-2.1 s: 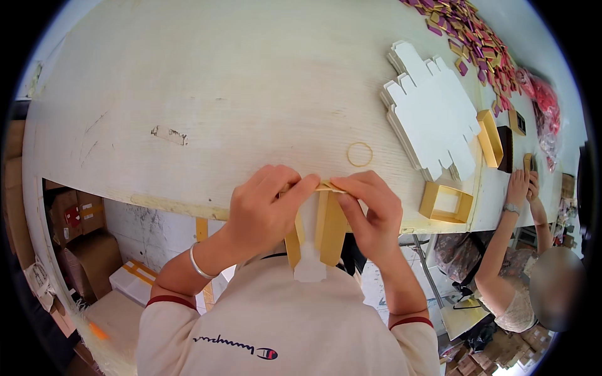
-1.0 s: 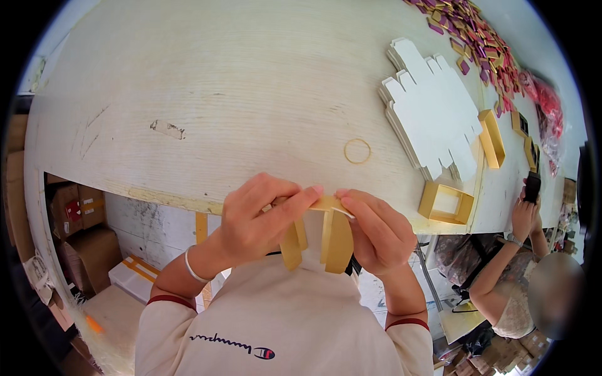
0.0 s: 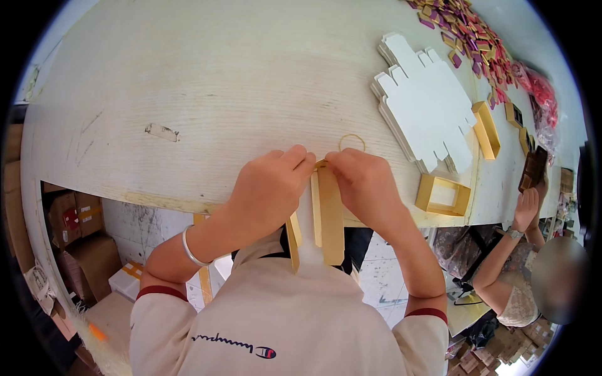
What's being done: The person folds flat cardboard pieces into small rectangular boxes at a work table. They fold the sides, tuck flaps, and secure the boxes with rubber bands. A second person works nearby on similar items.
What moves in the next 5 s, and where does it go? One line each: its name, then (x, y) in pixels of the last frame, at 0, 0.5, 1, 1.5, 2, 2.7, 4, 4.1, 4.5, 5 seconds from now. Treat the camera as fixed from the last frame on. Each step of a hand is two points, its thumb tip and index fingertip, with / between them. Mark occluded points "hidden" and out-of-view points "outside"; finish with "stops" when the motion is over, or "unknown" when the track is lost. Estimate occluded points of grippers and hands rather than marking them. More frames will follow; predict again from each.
gold and white cardboard box: (312, 214) (309, 221) (306, 224) (310, 211) (318, 221) (336, 277) (353, 281) (355, 291) (337, 291) (334, 276)
left hand: (298, 174)/(309, 160) (295, 173)/(314, 161) (289, 175)/(308, 164) (292, 171)/(308, 158) (327, 226)/(334, 183) (343, 206)/(344, 216) (344, 297)/(347, 292) (343, 310)/(348, 298) (323, 267)/(335, 240) (325, 232)/(345, 214)
right hand: (333, 172)/(328, 162) (338, 178)/(330, 169) (328, 176)/(325, 166) (314, 186)/(313, 155) (345, 210)/(344, 185) (383, 215)/(375, 213) (344, 294)/(365, 282) (352, 291)/(363, 302) (373, 254)/(371, 239) (365, 224)/(355, 219)

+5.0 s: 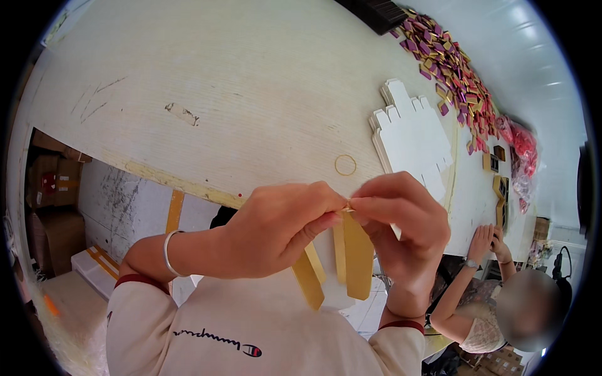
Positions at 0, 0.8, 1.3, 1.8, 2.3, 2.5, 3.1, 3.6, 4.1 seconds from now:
gold and white cardboard box: (332, 254) (329, 254) (331, 240) (334, 241) (326, 185) (319, 186) (332, 189) (338, 185) (372, 188)
left hand: (330, 214)/(346, 202) (328, 217)/(331, 209) (325, 205)/(331, 194) (329, 204)/(331, 187) (310, 157)/(309, 149) (307, 168)/(305, 161) (303, 161)/(300, 159) (304, 176)/(300, 171) (353, 175)/(361, 137)
right hand: (359, 214)/(356, 204) (348, 218)/(346, 215) (344, 210)/(347, 195) (336, 197)/(337, 183) (346, 185)/(348, 164) (347, 179)/(346, 172) (332, 217)/(332, 203) (377, 220)/(399, 198) (388, 188)/(413, 170)

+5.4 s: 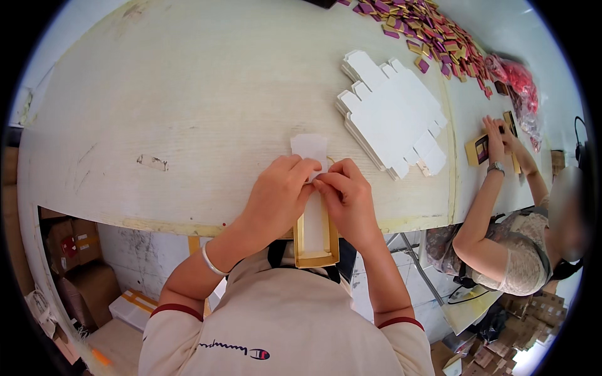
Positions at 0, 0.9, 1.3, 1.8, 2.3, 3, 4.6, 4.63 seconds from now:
gold and white cardboard box: (315, 218) (311, 228) (312, 231) (308, 251) (306, 252) (303, 254) (300, 245) (300, 245)
left hand: (310, 185)/(308, 184) (311, 188)/(308, 186) (298, 203)/(289, 162) (287, 224)/(303, 212) (293, 243)/(304, 221) (299, 226)/(304, 207) (289, 206)/(294, 203) (287, 208)/(294, 204)
right hand: (319, 183)/(318, 181) (328, 186)/(327, 171) (319, 192)/(332, 161) (326, 229)/(329, 216) (328, 222)/(320, 210) (315, 227)/(313, 206) (320, 212)/(319, 204) (322, 213)/(321, 205)

